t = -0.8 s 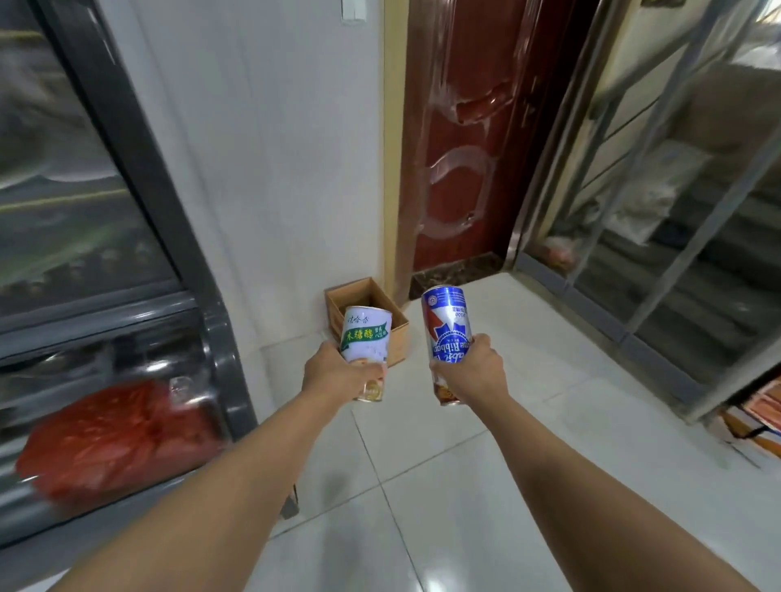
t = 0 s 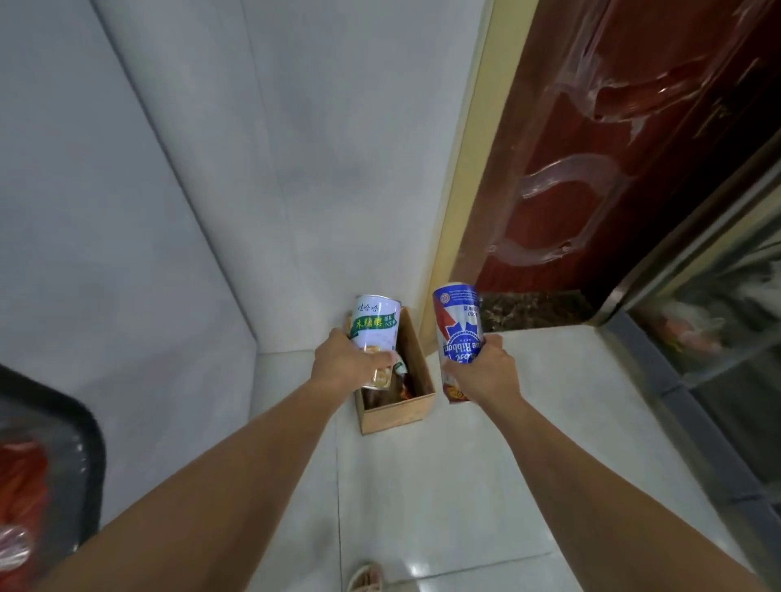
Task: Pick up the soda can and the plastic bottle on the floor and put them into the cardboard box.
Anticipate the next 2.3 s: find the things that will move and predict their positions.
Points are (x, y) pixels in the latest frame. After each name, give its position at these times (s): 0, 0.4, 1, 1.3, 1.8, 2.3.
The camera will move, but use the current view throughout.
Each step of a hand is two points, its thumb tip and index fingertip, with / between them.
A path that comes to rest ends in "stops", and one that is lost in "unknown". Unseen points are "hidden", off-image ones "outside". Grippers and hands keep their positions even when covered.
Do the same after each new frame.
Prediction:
white can with green label: (373, 339) (377, 306) (384, 347) (384, 373) (381, 387) (385, 370)
tall blue, white and red can: (460, 341) (434, 287) (415, 336) (404, 355) (401, 367) (398, 369)
left hand: (397, 352)/(359, 344) (393, 307)/(370, 311) (393, 345)/(376, 351) (392, 371)/(373, 377) (390, 392)/(370, 393) (382, 381)/(372, 380)
right hand: (440, 360)/(479, 342) (424, 297)/(448, 288) (407, 343)/(423, 337) (399, 360)/(412, 353) (396, 373)/(407, 364) (393, 376)/(405, 368)

